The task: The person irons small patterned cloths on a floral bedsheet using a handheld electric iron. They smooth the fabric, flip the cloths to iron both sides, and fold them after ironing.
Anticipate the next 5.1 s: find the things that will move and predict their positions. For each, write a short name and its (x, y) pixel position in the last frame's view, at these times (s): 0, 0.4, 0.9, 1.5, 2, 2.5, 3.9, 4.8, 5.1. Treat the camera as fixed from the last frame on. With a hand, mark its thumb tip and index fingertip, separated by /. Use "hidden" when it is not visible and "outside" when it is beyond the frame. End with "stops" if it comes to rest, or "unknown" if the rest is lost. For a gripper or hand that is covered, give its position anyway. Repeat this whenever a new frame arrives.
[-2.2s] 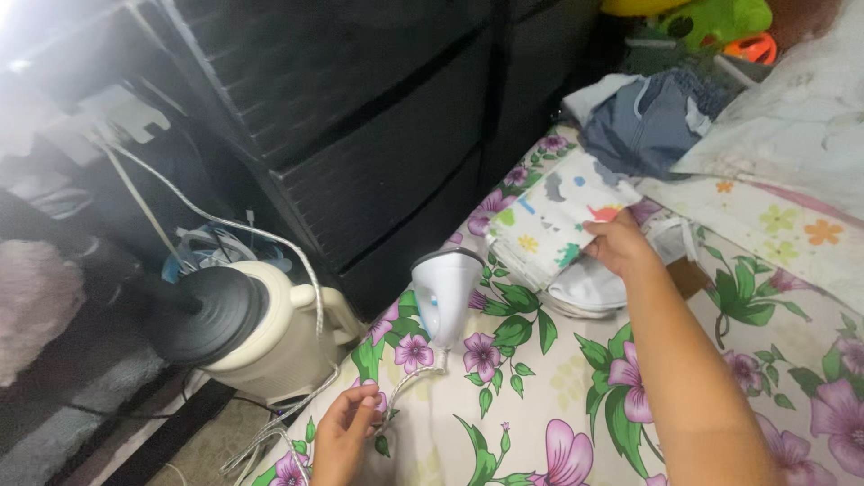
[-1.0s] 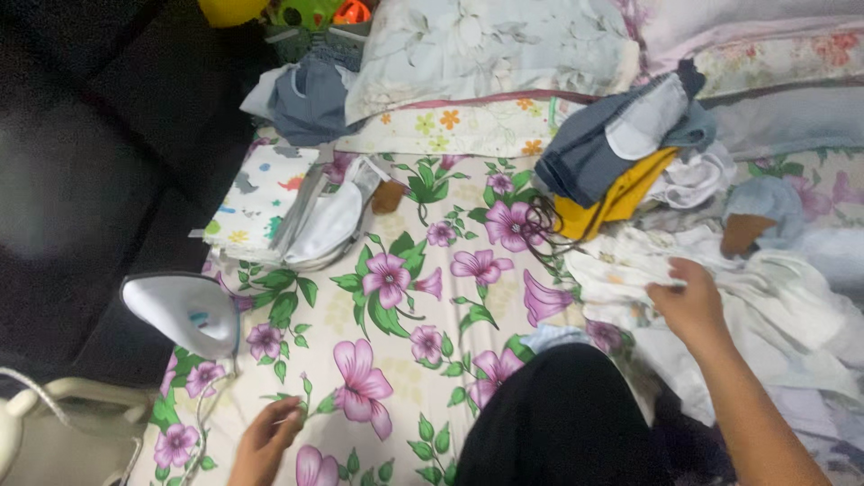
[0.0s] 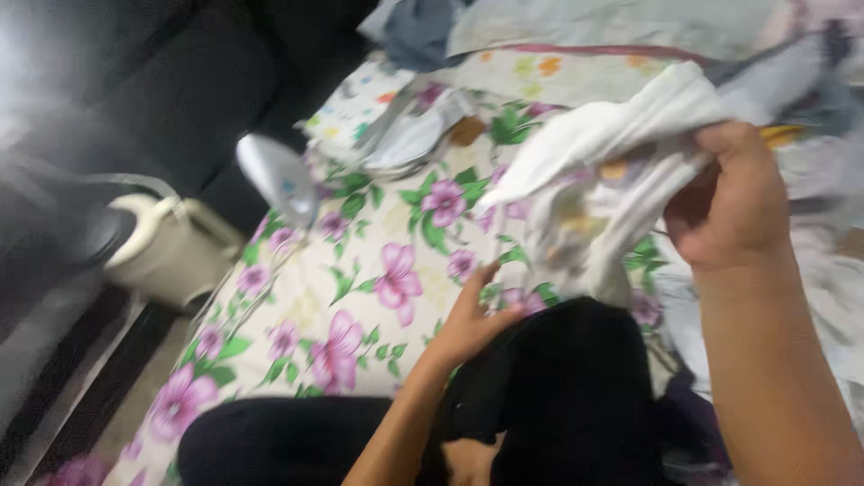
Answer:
white and blue electric iron: (279, 181) (279, 181) (279, 181) (279, 181) (279, 181) (279, 181) (363, 275) (372, 331) (370, 323)
white elephant-print cloth: (601, 189) (482, 241) (426, 308) (484, 294) (418, 184) (443, 248) (437, 268) stops
left hand: (519, 311)/(500, 267) (417, 343)/(421, 320) (457, 342)/(426, 295) (313, 332)/(313, 319) (301, 269)/(297, 258) (357, 352)/(364, 343) (313, 295)/(330, 323) (299, 303)/(302, 305) (293, 302)/(296, 304)
right hand: (696, 133)/(668, 102) (628, 133)/(617, 93) (533, 266)/(523, 250) (597, 187)/(594, 170) (575, 169)/(566, 147) (565, 239)/(566, 243) (392, 266)/(395, 276) (387, 318)/(397, 321) (380, 311)/(391, 311)

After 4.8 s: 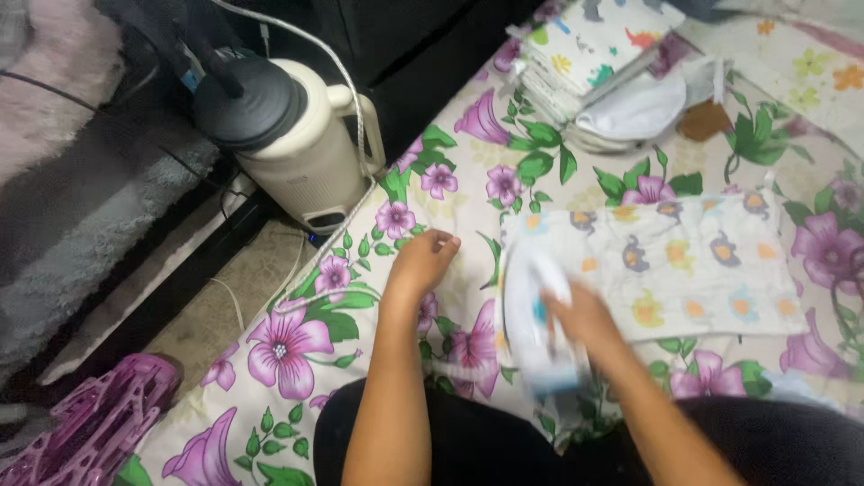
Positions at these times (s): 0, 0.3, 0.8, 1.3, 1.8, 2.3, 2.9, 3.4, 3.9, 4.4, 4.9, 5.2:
white and blue electric iron: (540, 313) (546, 307) (540, 267) (530, 255) (528, 261) (526, 321) (539, 294) (574, 340) (584, 316) (588, 329) (573, 285) (562, 258)
left hand: (456, 242)/(447, 240) (451, 238)/(443, 237) (452, 240)/(444, 238) (450, 237)/(441, 234) (456, 244)/(447, 239) (457, 244)/(449, 239) (457, 240)/(448, 236) (515, 218)/(502, 212) (499, 204)/(491, 202) stops
right hand: (544, 296)/(550, 301) (545, 287)/(551, 290) (543, 237)/(544, 244) (534, 233)/(534, 242) (529, 229)/(534, 239) (525, 298)/(535, 304) (542, 271)/(543, 277) (559, 325)/(565, 332) (566, 311)/(571, 318) (575, 319)/(576, 321) (560, 275)/(563, 274) (548, 239)/(553, 245)

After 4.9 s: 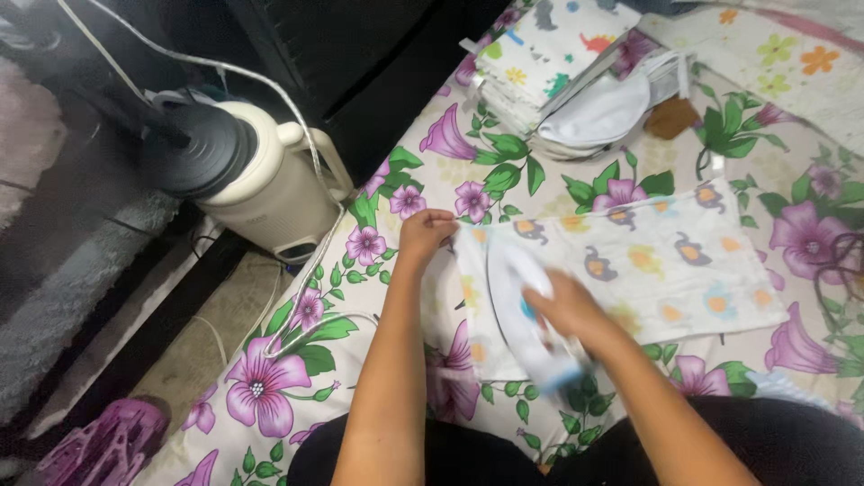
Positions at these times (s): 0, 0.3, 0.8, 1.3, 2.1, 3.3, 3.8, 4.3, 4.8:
white and blue electric iron: (529, 311) (518, 283) (507, 280) (514, 337) (502, 295) (564, 283) (566, 328) (555, 338) (554, 332)
left hand: (454, 226)/(450, 219) (459, 223)/(453, 220) (450, 223)/(445, 217) (393, 221)/(396, 210) (388, 227)/(388, 222) (479, 290)/(481, 271) (481, 290)/(479, 267) (476, 289)/(470, 236) (475, 289)/(467, 233)
right hand: (527, 294)/(532, 291) (512, 258)/(519, 262) (500, 252)/(509, 266) (511, 326)/(521, 327) (493, 271)/(502, 278) (564, 253)/(568, 259) (566, 309)/(574, 313) (554, 319)/(559, 318) (551, 313)/(558, 316)

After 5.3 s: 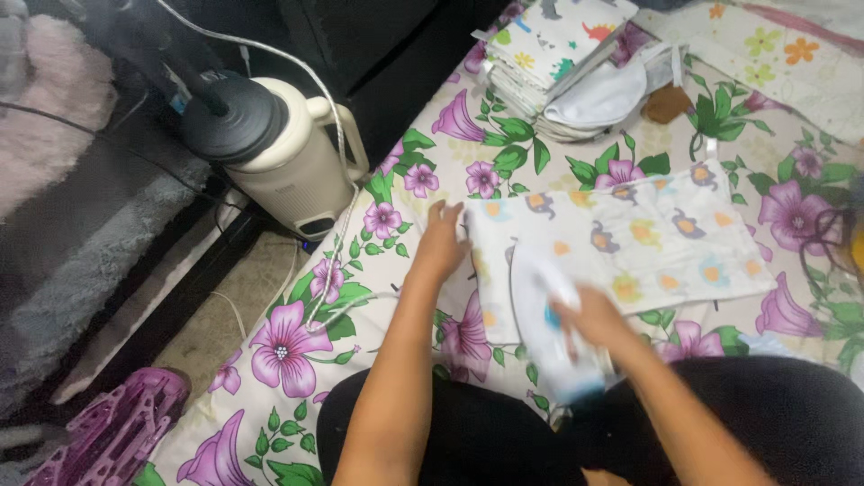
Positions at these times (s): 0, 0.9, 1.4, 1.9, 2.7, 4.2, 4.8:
white and blue electric iron: (553, 320) (512, 290) (551, 275) (557, 316) (540, 239) (552, 280) (531, 263)
white elephant-print cloth: (612, 252) (612, 252) (612, 252) (607, 253) (582, 246) stops
left hand: (467, 247)/(459, 204) (440, 218)/(436, 196) (474, 247)/(466, 243) (500, 270)/(494, 232) (450, 263)/(442, 211) (420, 246)/(427, 204) (423, 246)/(432, 209)
right hand: (548, 302)/(557, 301) (508, 273)/(515, 279) (553, 259)/(555, 269) (558, 293)/(560, 305) (539, 209)/(543, 220) (544, 256)/(551, 263) (523, 243)/(531, 243)

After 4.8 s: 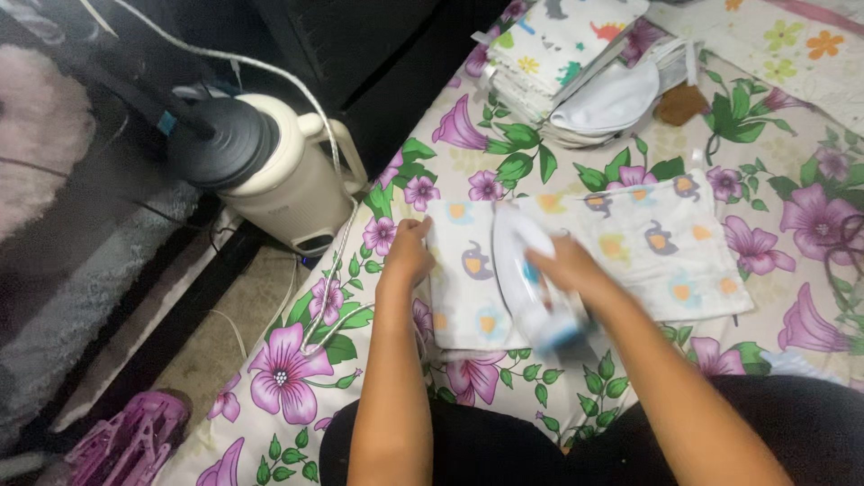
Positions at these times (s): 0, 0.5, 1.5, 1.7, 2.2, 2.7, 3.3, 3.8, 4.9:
white and blue electric iron: (533, 275) (517, 259) (548, 322) (552, 316) (544, 289) (572, 320) (544, 308) (524, 271) (499, 255)
left hand: (423, 260)/(430, 221) (422, 261)/(429, 221) (542, 209)/(542, 202) (547, 205)/(542, 201) (540, 178)/(538, 177) (441, 213)/(431, 203) (439, 200)/(433, 201) (438, 223)/(427, 202) (432, 274)/(441, 248)
right hand: (524, 255)/(533, 255) (508, 233)/(517, 244) (545, 307)/(555, 313) (547, 307)/(557, 316) (539, 275)/(554, 279) (570, 303)/(575, 311) (541, 291)/(547, 294) (513, 243)/(521, 251) (492, 224)/(498, 237)

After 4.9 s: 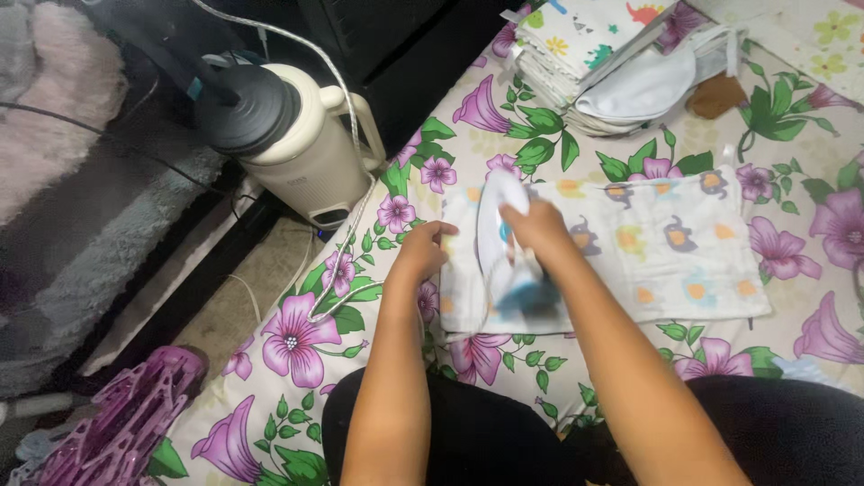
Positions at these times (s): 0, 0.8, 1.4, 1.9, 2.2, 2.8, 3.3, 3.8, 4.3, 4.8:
white and blue electric iron: (509, 243) (560, 339) (583, 320) (579, 259) (588, 311) (592, 332) (574, 322) (559, 270) (537, 293) (460, 310)
left hand: (440, 257)/(451, 233) (438, 259)/(443, 216) (436, 258)/(440, 214) (433, 255)/(441, 211) (432, 256)/(440, 212) (434, 255)/(443, 212) (434, 255)/(439, 211) (430, 257)/(440, 211) (434, 241)/(427, 209) (405, 213)/(397, 190)
right hand: (504, 211)/(510, 225) (559, 321)/(568, 329) (581, 297)/(583, 301) (577, 229)/(581, 237) (591, 287)/(594, 296) (593, 313)/(594, 314) (575, 302)/(582, 313) (555, 244)/(563, 252) (532, 282)/(540, 290) (449, 306)/(463, 297)

